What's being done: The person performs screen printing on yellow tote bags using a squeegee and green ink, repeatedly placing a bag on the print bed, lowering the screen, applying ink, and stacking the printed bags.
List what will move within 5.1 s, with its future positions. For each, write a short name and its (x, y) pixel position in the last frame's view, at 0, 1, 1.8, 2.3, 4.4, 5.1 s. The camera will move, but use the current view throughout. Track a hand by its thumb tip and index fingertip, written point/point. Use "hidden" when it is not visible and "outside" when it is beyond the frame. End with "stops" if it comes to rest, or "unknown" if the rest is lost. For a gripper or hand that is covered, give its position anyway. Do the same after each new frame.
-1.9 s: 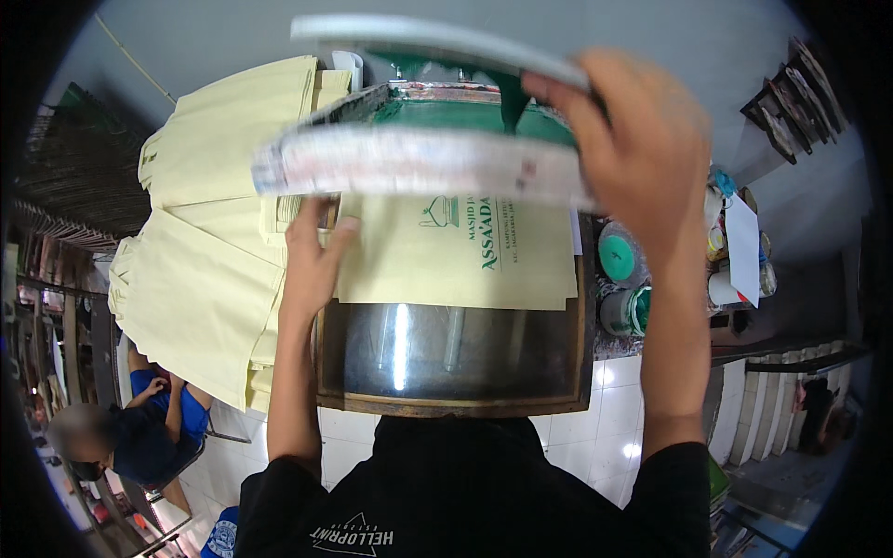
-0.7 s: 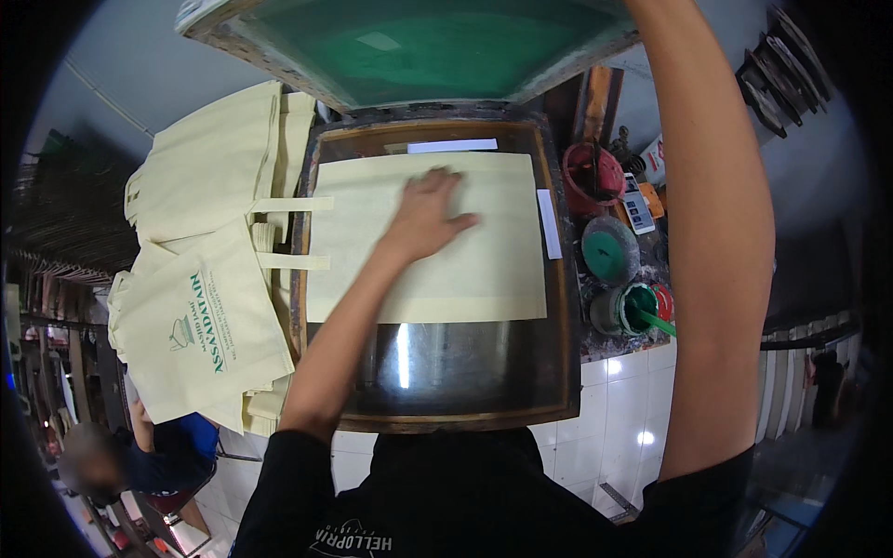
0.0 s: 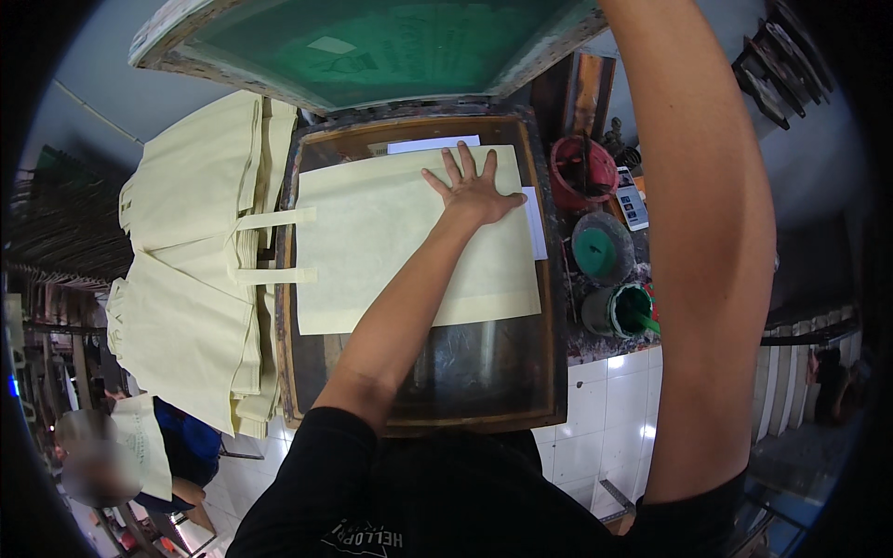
screen printing frame with green ink: (384, 45) (424, 227) (423, 233) (423, 233) (387, 49) (376, 34)
metal squeegee: hidden (404, 322) (395, 126) (391, 174) hidden hidden
yellow tote bag: (416, 240) (305, 258) (305, 258) (305, 258) (314, 250) (171, 331)
left hand: (525, 200)/(487, 154) (407, 366)/(420, 374) (404, 380)/(422, 382) (364, 179)/(358, 168) (190, 269)/(190, 279) (252, 218)/(226, 206)
right hand: outside (425, 324)/(450, 316) (408, 132)/(438, 112) (405, 186)/(442, 168) outside outside

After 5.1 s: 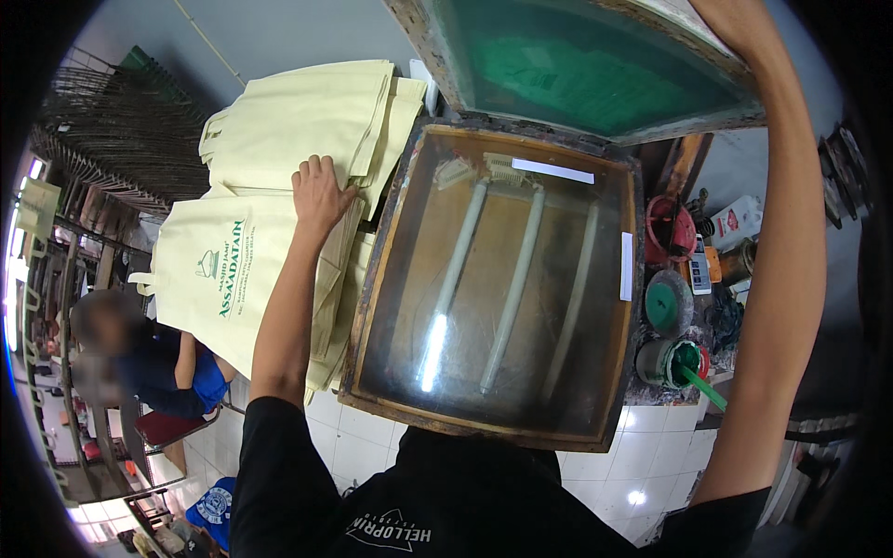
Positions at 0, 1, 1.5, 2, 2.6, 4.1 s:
screen printing frame with green ink: (572, 67) (570, 67) (549, 67) (553, 70) (534, 68) (526, 239)
yellow tote bag: (300, 128) (364, 206) (488, 254) (481, 255) (489, 252) (391, 238)
left hand: (348, 190)/(324, 170) (435, 300)/(432, 292) (588, 345)/(587, 323) (561, 225)/(568, 216) (606, 247)/(595, 199) (481, 361)/(486, 370)
right hand: outside outside outside outside outside (551, 317)/(559, 299)

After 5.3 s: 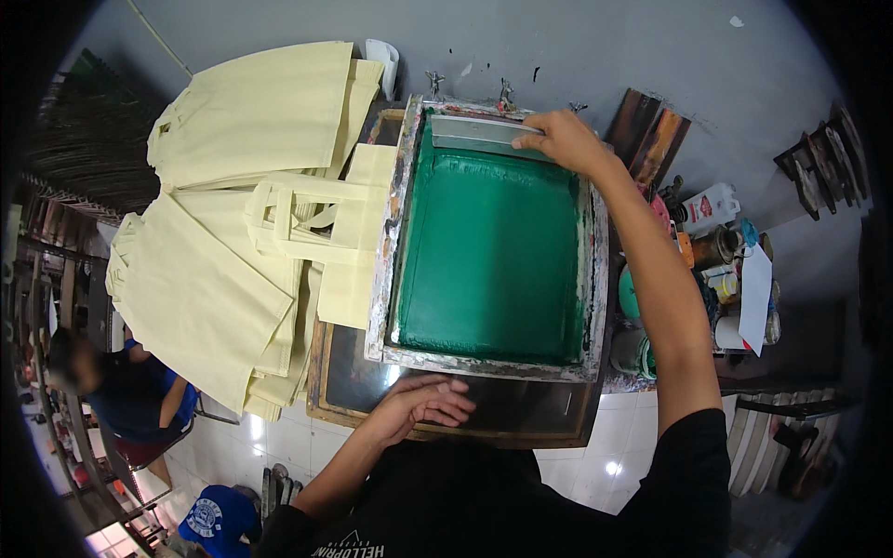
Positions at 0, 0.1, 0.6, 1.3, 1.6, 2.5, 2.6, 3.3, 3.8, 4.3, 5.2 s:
screen printing frame with green ink: (493, 240) (496, 239) (496, 239) (496, 239) (496, 239) (529, 50) (539, 51) (529, 49) (530, 48) (530, 49) (542, 84)
metal squeegee: (491, 135) (495, 135) (492, 173) (474, 329) (476, 335) hidden hidden hidden hidden hidden hidden
yellow tote bag: (352, 237) (352, 237) (352, 237) (352, 237) (352, 237) (490, 252) (481, 250) (246, 314) (246, 314) hidden hidden
yellow tote bag: hidden hidden hidden hidden hidden (456, 333) (456, 333) (460, 248) (470, 248) (471, 244) (355, 235)
left hand: (449, 387)/(463, 391) (461, 386)/(474, 389) (467, 170)/(460, 157) (443, 332)/(440, 318) (423, 361)/(399, 297) (374, 241)/(348, 231) (348, 212)/(329, 206) (519, 264)/(526, 249) (540, 253)/(546, 241) (588, 235)/(576, 187) (610, 215)/(595, 161)
right hand: (515, 148)/(525, 135) (515, 147)/(534, 135) (501, 188)/(534, 179) (484, 338)/(521, 325) (515, 355)/(519, 345) outside outside outside outside outside outside/(657, 15)

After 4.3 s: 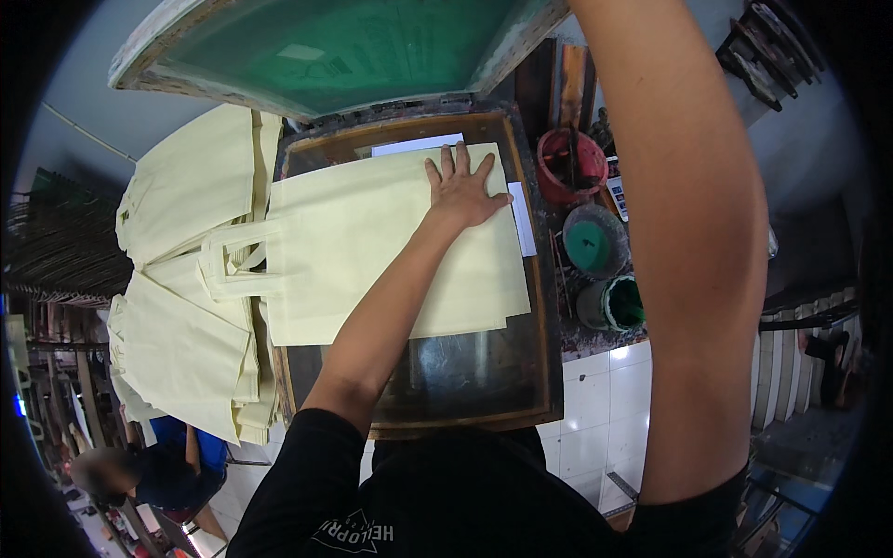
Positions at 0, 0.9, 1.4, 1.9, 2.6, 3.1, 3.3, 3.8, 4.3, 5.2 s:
screen printing frame with green ink: (356, 50) (349, 83) (408, 229) (417, 232) (404, 232) (404, 232) (404, 232) (404, 232) (337, 165) (362, 56)
metal squeegee: hidden hidden (395, 323) (386, 166) (370, 146) (381, 216) (387, 268) (406, 331) (279, 108) hidden
yellow tote bag: (398, 244) (281, 268) stops
left hand: (511, 200)/(488, 156) (496, 172)/(470, 124) (412, 368)/(427, 371) (419, 372)/(431, 384) (342, 161)/(337, 144) (351, 226)/(347, 214) (354, 279)/(350, 268) (369, 375)/(321, 316) (299, 272)/(273, 249) (312, 264)/(294, 238)
right hand: outside outside (425, 327)/(446, 316) (403, 173)/(424, 160) (388, 157)/(423, 137) (401, 227)/(433, 204) (405, 280)/(442, 255) (443, 339)/(444, 328) (389, 110)/(399, 82) outside

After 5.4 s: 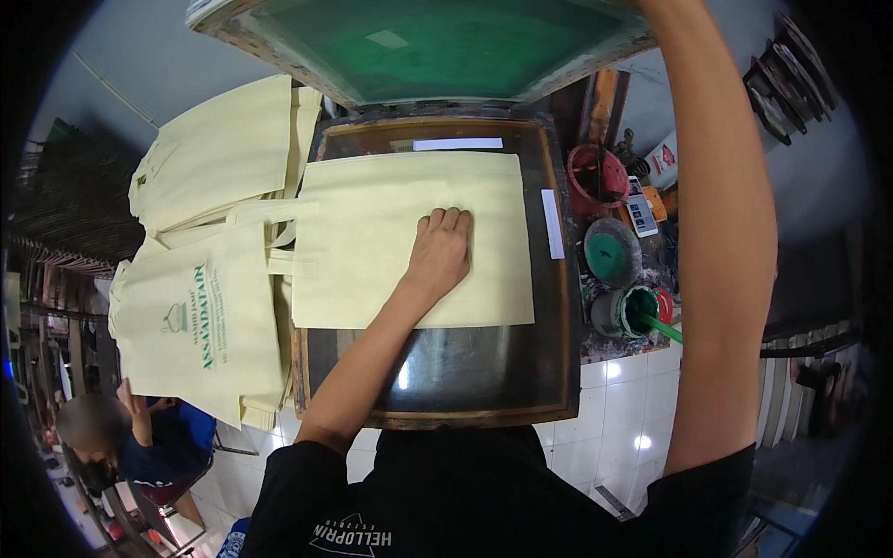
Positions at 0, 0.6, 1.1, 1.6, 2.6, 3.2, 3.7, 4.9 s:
screen printing frame with green ink: (426, 45) (422, 42) (424, 44) (429, 47) (445, 222) stops
metal squeegee: hidden hidden hidden hidden (434, 333) (426, 142) (417, 136) (435, 323)
yellow tote bag: (413, 241) (427, 235) (425, 237) (426, 237) (310, 244) stops
left hand: (461, 246)/(462, 228) (477, 221)/(482, 207) (538, 204)/(511, 158) (545, 197)/(513, 149) (441, 357)/(445, 376) (432, 366)/(446, 366) (392, 150)/(384, 129) (388, 361)/(341, 300)
right hand: outside outside outside outside (481, 340)/(472, 325) (449, 147)/(455, 137) (433, 145)/(467, 133) (478, 334)/(481, 320)

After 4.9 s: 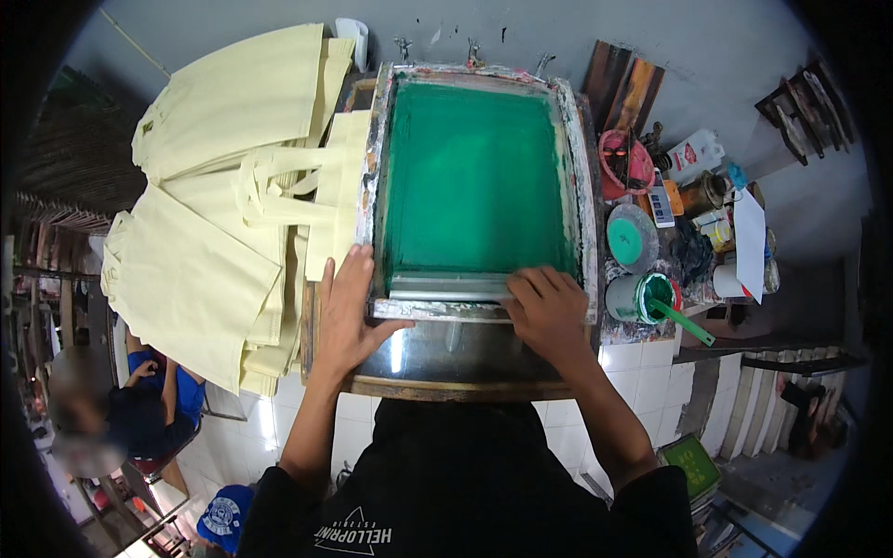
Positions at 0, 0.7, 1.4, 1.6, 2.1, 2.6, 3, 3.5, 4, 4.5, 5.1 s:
screen printing frame with green ink: (477, 188) (474, 16) (489, 14) (480, 10) (473, 6) (461, 5) (466, 6) (473, 38) (473, 190) stops
metal squeegee: (465, 287) hidden hidden hidden hidden hidden hidden hidden (465, 246) (455, 258) (466, 87)
yellow tote bag: (338, 193) (458, 199) (203, 267) (203, 267) (203, 267) (203, 267) hidden hidden hidden hidden hidden
yellow tote bag: hidden hidden (442, 202) (442, 200) (459, 198) (464, 197) (467, 197) (342, 178) stops
left hand: (410, 325)/(372, 254) (357, 218)/(334, 205) (423, 187)/(420, 157) (497, 169)/(500, 154) (513, 160)/(520, 149) (569, 183)/(547, 136) (570, 183)/(545, 135) (559, 150)/(532, 106) (459, 323)/(466, 332) (460, 330)/(463, 335) (459, 316)/(475, 315)
right hand: (508, 303)/(514, 288) outside unknown

